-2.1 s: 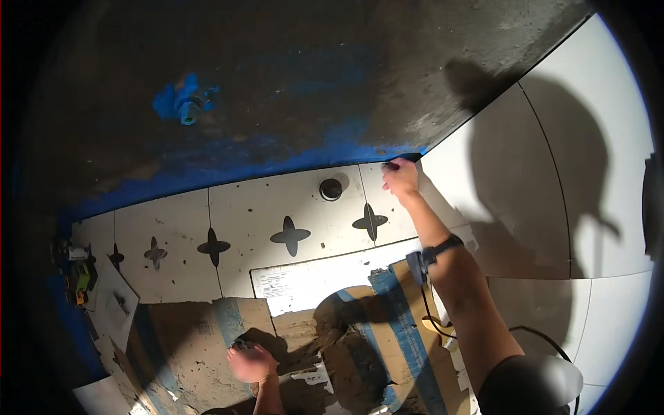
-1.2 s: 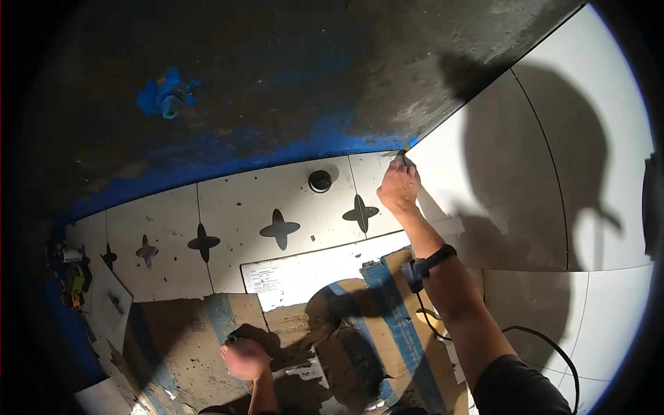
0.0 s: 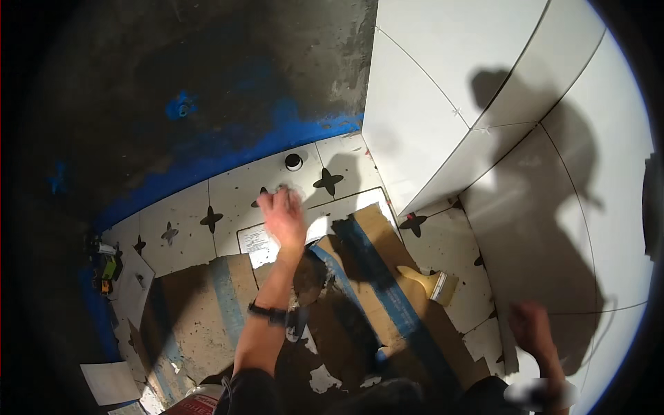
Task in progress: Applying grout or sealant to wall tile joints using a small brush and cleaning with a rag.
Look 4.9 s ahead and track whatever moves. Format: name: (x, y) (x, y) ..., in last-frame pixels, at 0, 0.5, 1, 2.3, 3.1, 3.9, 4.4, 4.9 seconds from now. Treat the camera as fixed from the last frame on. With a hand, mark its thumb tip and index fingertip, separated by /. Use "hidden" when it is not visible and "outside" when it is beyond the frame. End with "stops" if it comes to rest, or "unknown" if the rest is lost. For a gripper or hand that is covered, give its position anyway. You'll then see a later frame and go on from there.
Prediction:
dirty grey rag: (287, 195) (303, 193) (325, 160) (351, 145) (374, 181) (387, 221) (385, 214) (393, 225)
left hand: (294, 194)/(286, 187) (305, 204)/(304, 190) (333, 168)/(330, 156) (353, 160)/(363, 154) (372, 198)/(380, 192) (398, 236)/(405, 226) (392, 227)/(394, 220) (400, 242)/(400, 233)
right hand: (513, 319)/(513, 309) (518, 398)/(520, 393) (525, 404)/(527, 400) outside outside outside outside outside

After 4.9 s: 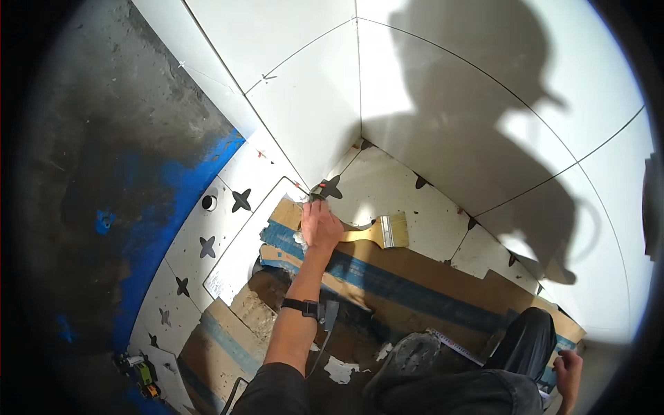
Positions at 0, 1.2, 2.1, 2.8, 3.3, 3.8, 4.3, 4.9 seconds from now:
dirty grey rag: (313, 202) (355, 151) (414, 192) (381, 187) (402, 203) (382, 195) (369, 193) (372, 195)
wooden-handled paint brush: (380, 232) (380, 232) (380, 232) (398, 231) (464, 277) (538, 294) (546, 309) (552, 318)
left hand: (329, 213)/(325, 205) (368, 162)/(366, 158) (403, 175)/(402, 167) (371, 178)/(368, 167) (396, 174)/(392, 167) (366, 175)/(362, 168) (347, 182)/(343, 176) (353, 182)/(348, 174)
right hand: (562, 357)/(563, 354) (558, 346)/(561, 341) (555, 376)/(557, 370) (400, 217)/(410, 210) (459, 287)/(463, 252) (533, 309)/(536, 281) (544, 322)/(546, 297) (543, 328)/(550, 305)

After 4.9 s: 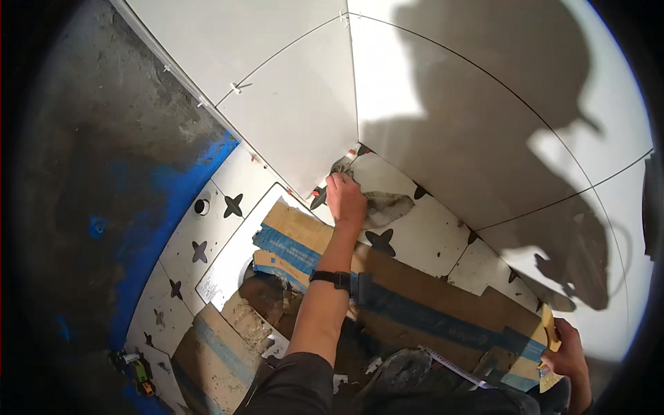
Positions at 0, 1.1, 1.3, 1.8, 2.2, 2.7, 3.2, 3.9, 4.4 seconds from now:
dirty grey rag: (371, 202) (355, 236) (351, 232) (358, 219) (342, 211) (290, 174) (167, 108) hidden (149, 129)
wooden-handled paint brush: (550, 342) (560, 342) (562, 338) (573, 329) (567, 319) (568, 323) (566, 321) (574, 312) (574, 313)
left hand: (352, 188)/(346, 179) (326, 225)/(323, 217) (322, 219)/(315, 212) (352, 205)/(350, 203) (319, 195)/(310, 192) (298, 170)/(297, 165) (217, 109)/(222, 100) unknown
right hand: (540, 353)/(549, 329) (550, 357)/(557, 331) (555, 359)/(558, 332) (563, 359)/(568, 335) (559, 348)/(564, 327) (563, 344)/(560, 333) (560, 353)/(562, 339) (571, 345)/(574, 333) (568, 349)/(571, 333)

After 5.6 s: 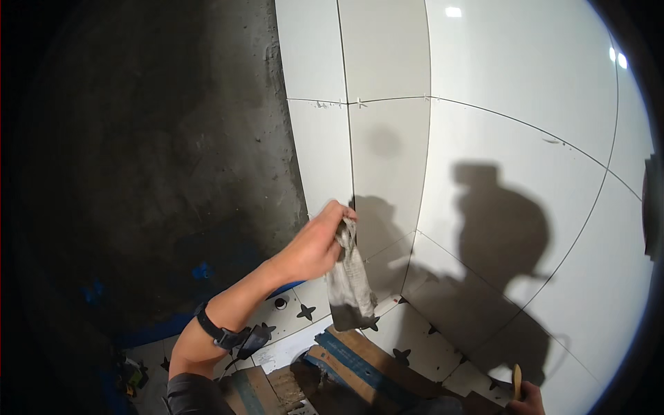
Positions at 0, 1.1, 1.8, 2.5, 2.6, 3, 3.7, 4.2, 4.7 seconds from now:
dirty grey rag: (350, 275) (343, 237) (348, 279) (385, 367) (385, 367) (385, 367) (385, 367) (385, 367) (364, 355)
wooden-handled paint brush: (518, 384) (522, 395) (523, 399) (521, 393) (518, 393) (517, 400) (510, 409) (512, 414) (515, 400)
left hand: (328, 239)/(352, 216) (350, 158)/(345, 159) (358, 244)/(352, 240) (390, 285)/(375, 276) (363, 266)/(352, 267) (364, 263)/(357, 269) (356, 269)/(354, 270) (382, 367)/(375, 362) (384, 368)/(381, 366)
right hand: (512, 399)/(513, 391) (516, 409)/(518, 397) (516, 413)/(518, 400) (513, 407)/(514, 396) (511, 409)/(512, 396) (510, 413)/(512, 400) (504, 414)/(507, 402) outside/(510, 404) (506, 414)/(512, 405)

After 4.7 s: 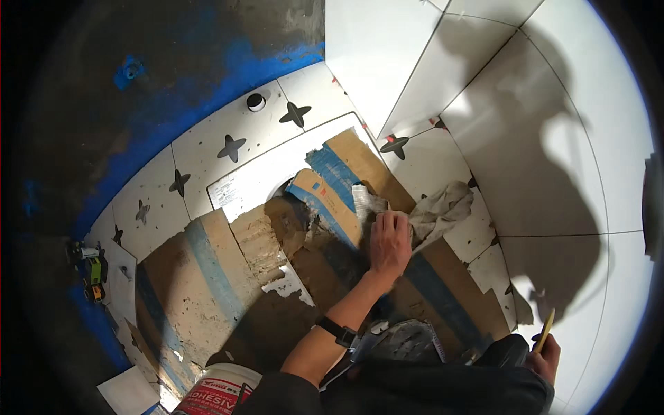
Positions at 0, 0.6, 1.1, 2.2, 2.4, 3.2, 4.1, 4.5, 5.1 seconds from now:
dirty grey rag: (417, 216) (383, 188) (416, 159) (411, 169) (414, 179) (428, 176) (433, 177) (416, 184) (424, 185)
wooden-handled paint brush: (542, 340) (468, 215) (354, 153) (418, 184) (440, 203) (378, 159) (377, 170) (384, 157) hidden
left hand: (407, 225)/(404, 221) (372, 179)/(369, 178) (385, 188)/(377, 172) (380, 185)/(375, 184) (372, 183)/(369, 181) (382, 192)/(374, 184) (379, 191)/(375, 188) stops
right hand: (530, 356)/(535, 344) (466, 219)/(469, 207) (348, 160)/(351, 154) (409, 189)/(416, 184) (442, 196)/(444, 199) (381, 170)/(379, 161) (386, 176)/(382, 165) (387, 171)/(382, 154) unknown

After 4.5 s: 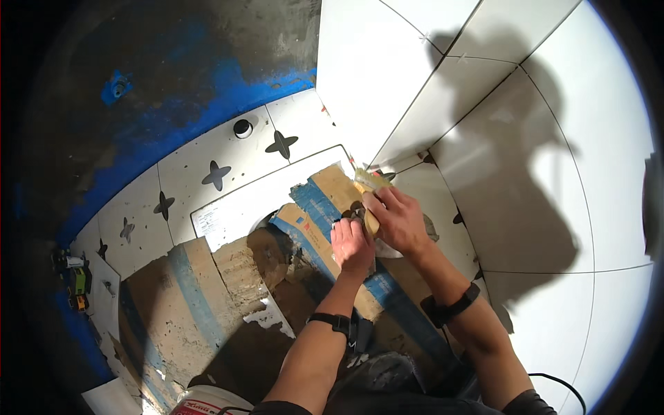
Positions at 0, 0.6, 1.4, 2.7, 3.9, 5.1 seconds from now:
dirty grey rag: (399, 237) (395, 234) (380, 245) hidden (357, 187) (352, 208)
wooden-handled paint brush: (369, 197) hidden (565, 17) (577, 234) outside (491, 275)
left hand: (364, 228)/(358, 224) (365, 228)/(359, 227) (381, 239)/(369, 229) unknown

